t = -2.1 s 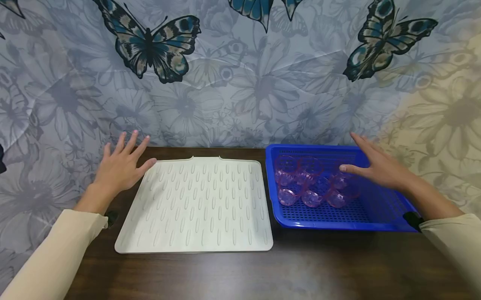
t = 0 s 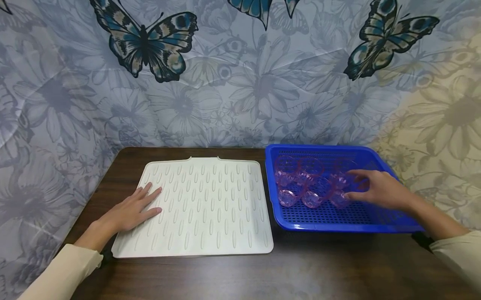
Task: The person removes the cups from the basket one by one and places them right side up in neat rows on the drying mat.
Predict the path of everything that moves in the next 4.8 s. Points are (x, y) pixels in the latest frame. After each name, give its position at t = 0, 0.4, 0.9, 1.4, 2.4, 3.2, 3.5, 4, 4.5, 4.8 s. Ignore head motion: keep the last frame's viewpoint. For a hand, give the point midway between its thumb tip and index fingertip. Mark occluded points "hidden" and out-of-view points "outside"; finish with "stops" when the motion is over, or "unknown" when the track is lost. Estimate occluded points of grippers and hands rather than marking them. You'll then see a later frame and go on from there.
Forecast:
clear pink cup: (344, 193) (349, 180) (336, 168) (290, 168) (239, 200) (239, 210) stops
right hand: (352, 184) (356, 174) (342, 161) (300, 162) (243, 197) (242, 207) (250, 196) (311, 154) (343, 160) (350, 163)

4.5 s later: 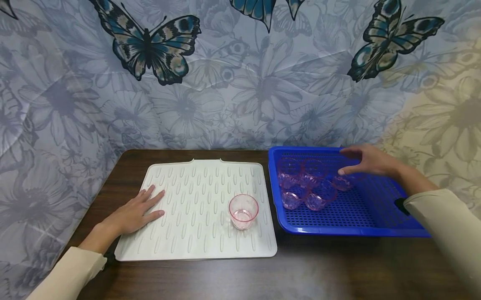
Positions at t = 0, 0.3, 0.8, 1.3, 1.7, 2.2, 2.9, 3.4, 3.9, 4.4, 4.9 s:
clear pink cup: (345, 178) (345, 178) (346, 176) (348, 168) (345, 156) (308, 145) (263, 148) (245, 162) (240, 174) stops
right hand: (346, 162) (354, 165) (356, 170) (358, 159) (353, 146) (318, 138) (271, 143) (251, 157) (245, 169) stops

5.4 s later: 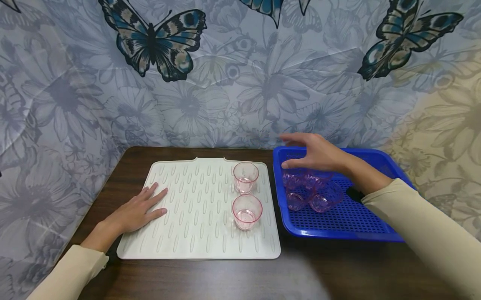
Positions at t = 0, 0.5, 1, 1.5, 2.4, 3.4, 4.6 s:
clear pink cup: (325, 197) (325, 197) (325, 197) (326, 198) (329, 177) (254, 165) (211, 209)
right hand: (286, 151) (324, 176) (340, 190) (335, 193) (337, 172) (261, 160) (218, 204)

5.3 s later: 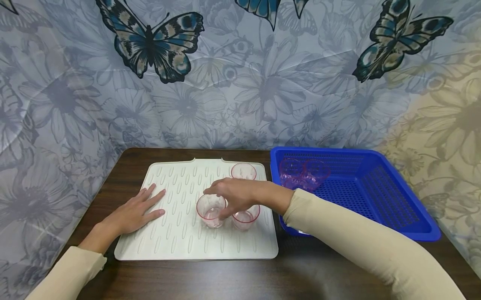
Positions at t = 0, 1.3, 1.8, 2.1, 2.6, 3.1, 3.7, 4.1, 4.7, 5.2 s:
clear pink cup: (314, 174) (314, 174) (314, 175) (315, 173) (320, 158) (310, 144) (262, 139) (232, 150) (215, 165) (212, 173)
right hand: (218, 205) (323, 168) (323, 170) (325, 166) (329, 149) (319, 136) (270, 132) (237, 144) (219, 161) (217, 168)

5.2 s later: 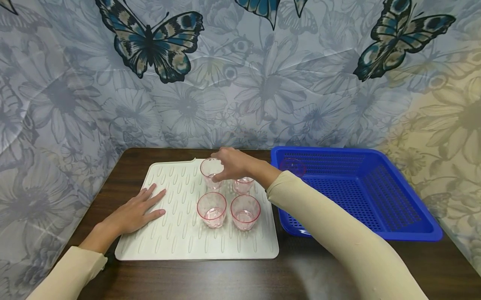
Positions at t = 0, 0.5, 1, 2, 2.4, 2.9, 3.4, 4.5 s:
clear pink cup: (296, 196) (296, 196) (296, 196) (296, 196) (296, 196) (297, 196) (300, 187) (260, 154)
right hand: (218, 168) (218, 173) (219, 172) (298, 175) (308, 187) (302, 191) (308, 183) (263, 147)

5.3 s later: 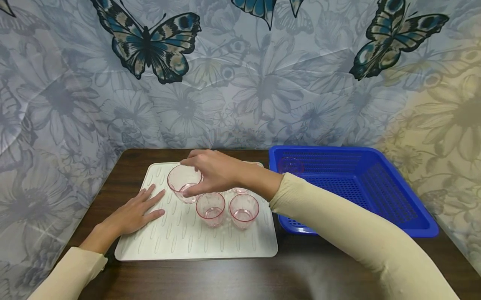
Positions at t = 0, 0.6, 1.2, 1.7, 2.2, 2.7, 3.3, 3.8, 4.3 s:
clear pink cup: (186, 183) (173, 202) (171, 210) stops
right hand: (188, 179) (176, 198) (174, 207) (180, 198) (230, 155) (282, 159) (297, 169) (298, 168) (302, 153)

